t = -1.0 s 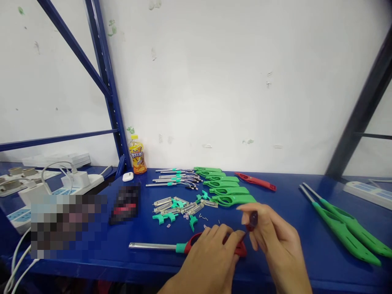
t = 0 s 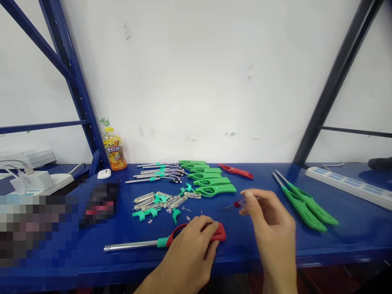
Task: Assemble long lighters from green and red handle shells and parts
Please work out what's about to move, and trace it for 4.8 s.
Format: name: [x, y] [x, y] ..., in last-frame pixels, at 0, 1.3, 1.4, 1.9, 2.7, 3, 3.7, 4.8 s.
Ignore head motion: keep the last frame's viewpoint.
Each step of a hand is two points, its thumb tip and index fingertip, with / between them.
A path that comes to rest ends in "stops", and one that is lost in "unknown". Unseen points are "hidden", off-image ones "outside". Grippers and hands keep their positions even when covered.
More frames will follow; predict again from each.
red long lighter: [171, 240] [174, 241] [174, 242] [176, 217] [194, 194] [192, 192] [191, 191] [191, 188]
small screwdriver: [236, 204] [224, 204] stops
left hand: [214, 241]/[222, 227] [168, 249]/[185, 232] [167, 248]/[186, 234] [164, 209]/[172, 220] [171, 189]/[176, 182] [202, 219]/[189, 184] [201, 219]/[186, 180] [199, 218]/[184, 179]
right hand: [246, 193]/[244, 196] [220, 209]/[218, 210] [214, 217]/[213, 216] [213, 234]/[206, 218] [189, 224]/[183, 197] [180, 221]/[178, 202] [181, 222]/[177, 208] [179, 225]/[174, 211]

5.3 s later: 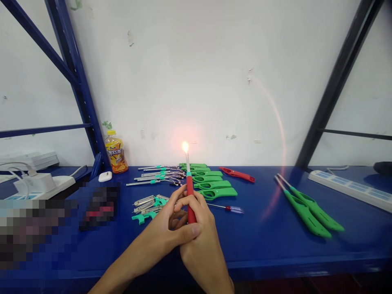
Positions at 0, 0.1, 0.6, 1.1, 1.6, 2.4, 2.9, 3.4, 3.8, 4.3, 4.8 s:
red long lighter: [190, 192] [190, 192] [191, 192] [191, 192] [194, 192] [187, 193] [171, 184] [159, 175] [173, 185] [166, 179] [168, 183]
left hand: [201, 223]/[186, 182] [200, 223]/[186, 182] [200, 224]/[187, 183] [201, 224]/[188, 183] [198, 220]/[192, 185] [195, 212]/[189, 191] [177, 192]/[173, 180] [164, 183]/[160, 172] [175, 191]/[174, 181] [167, 187]/[167, 175] [175, 194]/[170, 178]
right hand: [180, 229]/[174, 215] [179, 229]/[174, 215] [178, 229]/[175, 215] [179, 228]/[175, 215] [180, 219]/[183, 190] [179, 214]/[185, 182] [184, 216]/[202, 181] [204, 197]/[216, 180] [211, 195]/[221, 182] [212, 194]/[218, 184] [214, 193]/[217, 185]

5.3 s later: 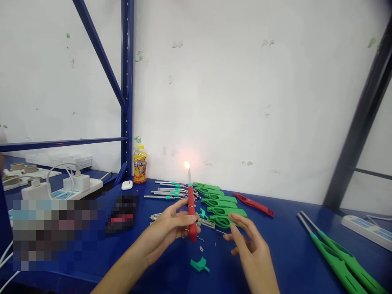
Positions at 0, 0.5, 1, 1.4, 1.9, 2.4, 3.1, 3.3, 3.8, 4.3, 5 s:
red long lighter: [192, 205] [196, 210] [197, 210] [192, 206] [159, 185] [158, 185] [190, 204] [188, 200] [187, 196] [240, 230] [285, 245]
left hand: [198, 215]/[193, 200] [205, 222]/[198, 205] [205, 223]/[198, 206] [199, 214]/[193, 202] [167, 186]/[162, 186] [167, 186]/[162, 187] [192, 214]/[192, 203] [188, 205]/[187, 200] [193, 204]/[188, 195] [221, 249]/[216, 217] [209, 243]/[216, 253]
right hand: [230, 221]/[229, 216] [211, 223]/[202, 219] [204, 226]/[198, 220] [207, 225]/[200, 219] [206, 225]/[198, 225] [204, 225]/[197, 226] [224, 220]/[216, 225] [224, 219]/[215, 226] [223, 219]/[214, 226] [241, 220]/[228, 222] [284, 245]/[281, 244]

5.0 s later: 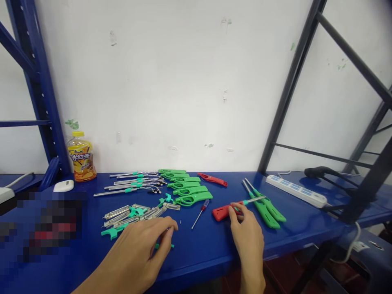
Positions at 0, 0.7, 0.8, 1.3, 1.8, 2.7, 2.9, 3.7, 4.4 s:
red handle shell half: [213, 180] [213, 180] [213, 180] [213, 180] [209, 180] [205, 169] [199, 169] [173, 204] [176, 205]
red handle shell half: [213, 179] [213, 179] [213, 179] [213, 179] [209, 178] [207, 168] [201, 168] [175, 197] [178, 189]
left hand: [171, 227]/[179, 233] [170, 231]/[178, 236] [169, 231]/[177, 236] [158, 236]/[171, 235] [133, 206]/[141, 207] [135, 202]/[139, 203] [136, 202]/[139, 204] [150, 205]/[150, 202] [155, 206]/[164, 206]
right hand: [233, 208]/[231, 207] [223, 207]/[223, 206] [219, 209]/[221, 207] [233, 168]/[230, 168] [214, 182]/[215, 176] [204, 170]/[205, 169] [201, 171]/[199, 170] [185, 202]/[172, 190] [186, 191]/[177, 185]

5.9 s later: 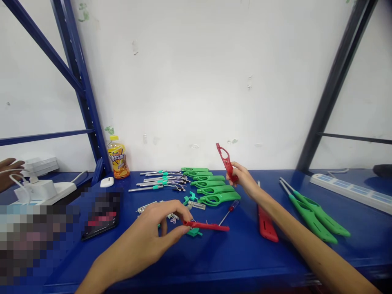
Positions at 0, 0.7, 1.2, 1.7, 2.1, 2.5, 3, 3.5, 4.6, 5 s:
red handle shell half: [206, 226] [204, 226] [212, 238] [206, 248] [204, 252] stops
red handle shell half: [228, 164] [228, 165] [228, 165] [237, 168] [236, 175] [235, 180] [233, 180] stops
metal nozzle tube with green collar and wires: [157, 187] [157, 187] [157, 187] [157, 187] [159, 186] [162, 185] [157, 185] [162, 183] [164, 185] [168, 184]
left hand: [187, 224]/[189, 227] [184, 222]/[189, 227] [184, 227]/[186, 236] [171, 250]/[178, 243] [170, 188]/[170, 192] [161, 186]/[160, 182] [157, 188]/[157, 182] [162, 183]/[162, 175] [176, 186]/[176, 178] [177, 186]/[177, 179]
right hand: [224, 167]/[222, 167] [223, 168]/[222, 166] [223, 169]/[223, 166] [233, 172]/[235, 168] [237, 180]/[238, 176] [235, 183]/[235, 179] [235, 182]/[236, 178] [240, 176]/[241, 173] [247, 171]/[244, 170] [244, 168]/[241, 168]

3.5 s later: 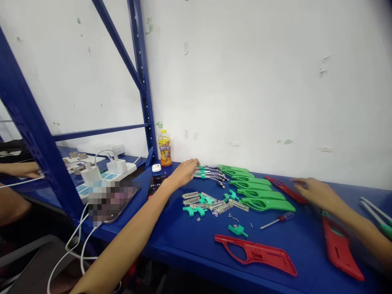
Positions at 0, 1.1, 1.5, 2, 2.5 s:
metal nozzle tube with green collar and wires: [201, 175] [204, 177] [208, 176] [238, 190] [247, 220]
left hand: [201, 174]/[201, 167] [216, 180]/[215, 172] [216, 180]/[217, 173] [220, 185]/[240, 188] [214, 217]/[248, 219]
right hand: [289, 182]/[291, 179] [303, 177]/[297, 175] [300, 174]/[295, 173] [295, 209]/[283, 194] [247, 231]/[244, 229]

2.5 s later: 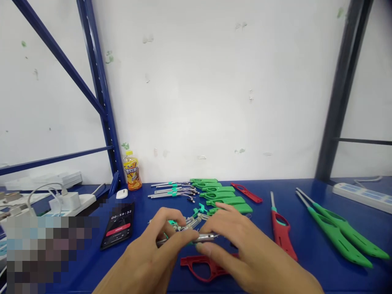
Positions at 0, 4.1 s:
metal nozzle tube with green collar and wires: [189, 238] [199, 226]
left hand: [167, 242]/[197, 236] [194, 231]/[195, 228]

